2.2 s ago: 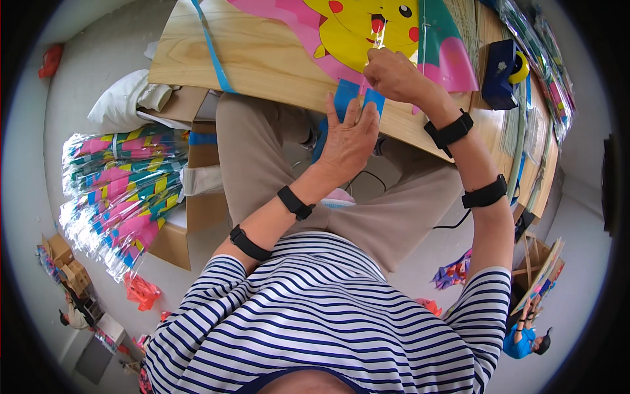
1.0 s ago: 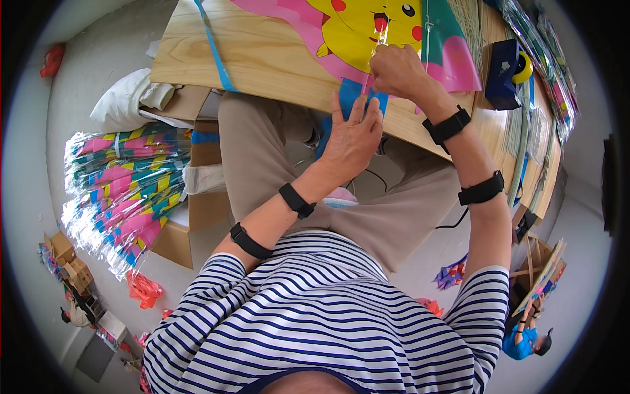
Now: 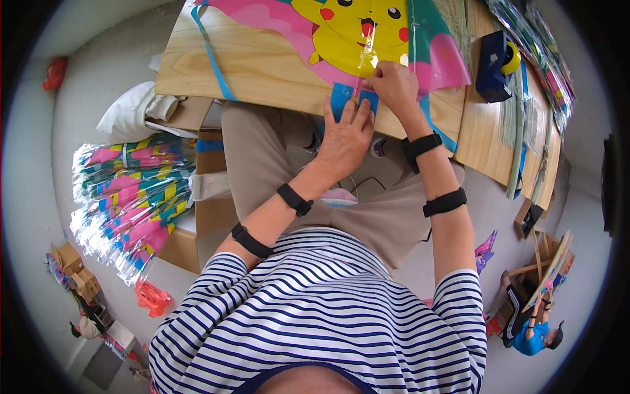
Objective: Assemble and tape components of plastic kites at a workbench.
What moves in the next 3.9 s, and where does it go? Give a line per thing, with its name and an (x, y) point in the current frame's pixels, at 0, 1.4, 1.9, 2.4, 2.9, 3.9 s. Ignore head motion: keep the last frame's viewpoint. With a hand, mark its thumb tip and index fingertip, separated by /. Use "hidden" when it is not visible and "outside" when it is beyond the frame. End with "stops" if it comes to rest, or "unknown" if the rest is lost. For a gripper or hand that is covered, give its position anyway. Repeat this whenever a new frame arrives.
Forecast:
left hand: (361, 138)/(367, 113) (350, 145)/(362, 114) (350, 144)/(362, 113) (351, 144)/(363, 114) (353, 143)/(364, 114) (358, 141)/(367, 114)
right hand: (364, 82)/(377, 80) (505, 81)/(502, 83) (493, 93)/(490, 95) (489, 98)/(486, 97) (482, 105)/(484, 107) (378, 84)/(379, 82)

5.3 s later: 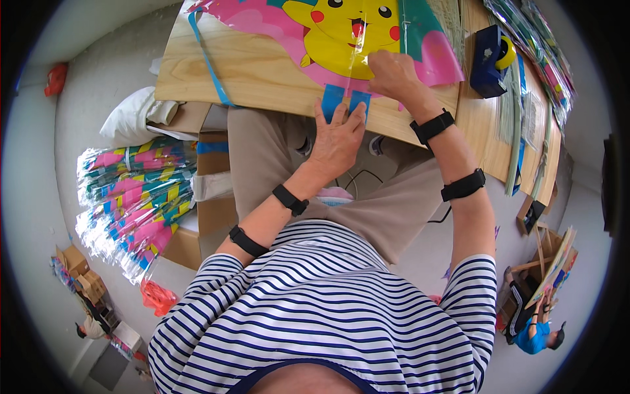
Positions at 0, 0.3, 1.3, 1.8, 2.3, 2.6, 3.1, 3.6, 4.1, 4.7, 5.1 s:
dark blue tape dispenser: (490, 62) (490, 62) (489, 56) (492, 57) (486, 56) (486, 56) (486, 56) (486, 49) (488, 51) (489, 53) (493, 59)
blue kite tail ribbons: (345, 99) (342, 99) (340, 98) (340, 98) (337, 98) stops
left hand: (353, 142)/(361, 115) (351, 141)/(359, 114) (343, 143)/(354, 113) (341, 144)/(352, 113) (340, 145)/(351, 115) (340, 147)/(350, 116) (340, 144)/(350, 114) (331, 138)/(344, 109) (330, 139)/(342, 109) (334, 140)/(346, 111) (337, 143)/(347, 113)
right hand: (377, 73)/(380, 68) (373, 72)/(383, 64) (470, 73)/(494, 88) (483, 78)/(499, 91) (494, 48)/(508, 56) (502, 50)/(504, 50) (519, 82)/(516, 88) (481, 76)/(503, 83) (477, 74)/(493, 84) (478, 73)/(490, 83) (480, 76)/(494, 86)

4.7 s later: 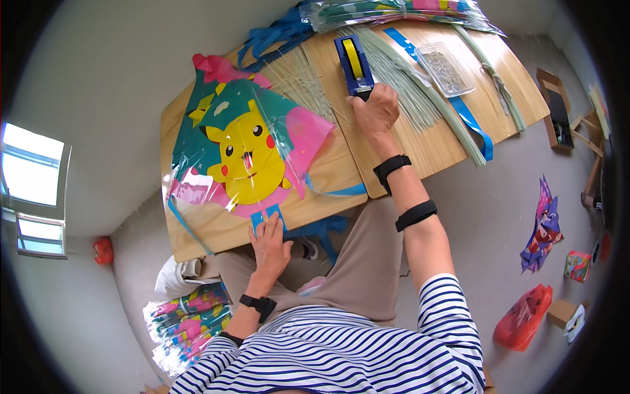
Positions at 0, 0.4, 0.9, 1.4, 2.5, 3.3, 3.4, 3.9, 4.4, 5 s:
Pikachu plastic kite: (243, 150) (243, 150) (243, 150) (243, 150) (243, 150) (243, 150) (243, 150) (248, 162) (260, 165) (267, 178)
blue kite tail ribbons: (267, 216) (268, 216) (266, 217) (266, 218) (271, 214) (274, 210) (272, 209) (282, 224) (300, 233) hidden
left hand: (289, 245)/(280, 221) (291, 246)/(282, 222) (290, 248)/(280, 223) (288, 250)/(279, 225) (297, 241)/(286, 217) (299, 235)/(288, 215) (299, 234)/(287, 214) (308, 254)/(299, 234) (296, 242)/(274, 219) (305, 262)/(287, 238)
right hand: (354, 98)/(372, 93) (357, 99)/(377, 92) (356, 101)/(376, 94) (353, 103)/(375, 96) (374, 113)/(389, 108) (291, 193)/(299, 186) (288, 194)/(295, 187) (312, 161)/(313, 150) (271, 150)/(280, 141) (272, 142)/(279, 134)

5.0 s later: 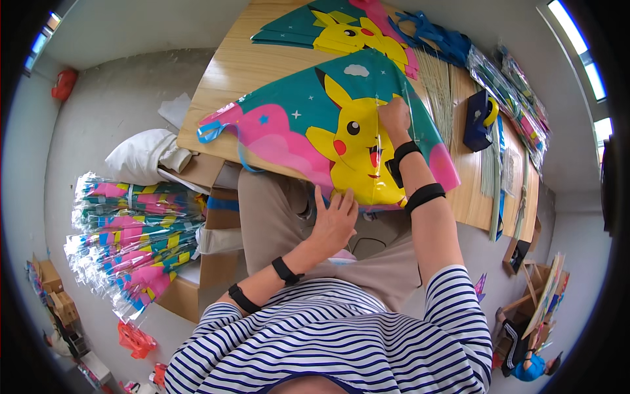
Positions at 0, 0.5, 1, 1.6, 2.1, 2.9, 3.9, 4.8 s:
Pikachu plastic kite: (359, 133) (359, 135) (324, 166) (354, 248) (355, 260) (356, 238) (348, 177) (328, 124)
blue kite tail ribbons: hidden hidden hidden hidden hidden hidden (419, 332) (444, 303)
left hand: (351, 232)/(355, 202) (349, 209)/(344, 176) outside unknown
right hand: (382, 108)/(388, 106) (377, 101)/(380, 100) (398, 213)/(404, 217) (440, 305)/(465, 297) (443, 299)/(453, 310) (441, 269)/(451, 277) (444, 245)/(452, 224) (468, 223)/(471, 208)

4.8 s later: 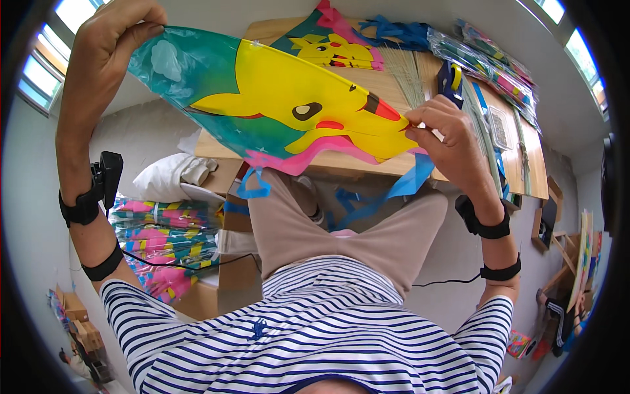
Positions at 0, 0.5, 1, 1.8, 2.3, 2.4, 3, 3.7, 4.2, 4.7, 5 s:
Pikachu plastic kite: (290, 98) (316, 80) (319, 91) (321, 104) (325, 98) (324, 98) (326, 98) (338, 96) (336, 117) stops
blue kite tail ribbons: (399, 187) (408, 142) (402, 5) (365, 153) (418, 109) (424, 109) (452, 121) (514, 115) (438, 170) stops
left hand: (140, 31)/(148, 31) outside/(232, 1) outside (271, 130)/(270, 125) (263, 131)/(263, 129) (262, 130)/(262, 129) (259, 130)/(259, 128) (257, 127)/(258, 123) (280, 139)/(280, 135) (280, 141)/(280, 136) (278, 148)/(280, 137)
right hand: (414, 133)/(411, 119) (412, 52)/(411, 53) outside (394, 130)/(395, 124) (440, 114)/(439, 112) (445, 117)/(445, 115) (498, 125)/(498, 125) (580, 119)/(583, 119) (487, 136)/(492, 122) (327, 169)/(334, 139) (326, 170)/(335, 141)

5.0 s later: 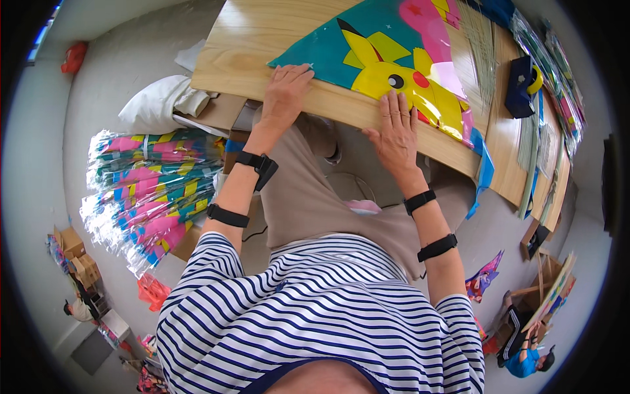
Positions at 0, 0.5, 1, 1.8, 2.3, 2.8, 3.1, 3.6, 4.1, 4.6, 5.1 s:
Pikachu plastic kite: (392, 64) (391, 59) (395, 61) (396, 67) (400, 71) (405, 72) (404, 70) (410, 70) (412, 75) (406, 75) (402, 72)
blue kite tail ribbons: (485, 169) (485, 169) (485, 169) (485, 169) (485, 169) (485, 169) (485, 169) (484, 151) (517, 169) (509, 185) (509, 185)
left hand: (308, 86)/(313, 72) (301, 94)/(299, 71) (320, 100)/(311, 71) (383, 132)/(385, 100) (382, 128)/(380, 102) (390, 126)/(393, 104) (419, 138)/(427, 122) (421, 140)/(428, 125) (417, 137)/(428, 127) (419, 137)/(429, 126) (421, 124)/(424, 124)
right hand: (365, 129)/(387, 96) (366, 130)/(388, 97) (364, 129)/(387, 96) (365, 125)/(382, 95) (391, 140)/(419, 114) (416, 149)/(446, 131) (421, 149)/(446, 132) (485, 157)/(492, 156) (516, 166)/(517, 165) (431, 147)/(446, 129) (460, 112)/(461, 106)

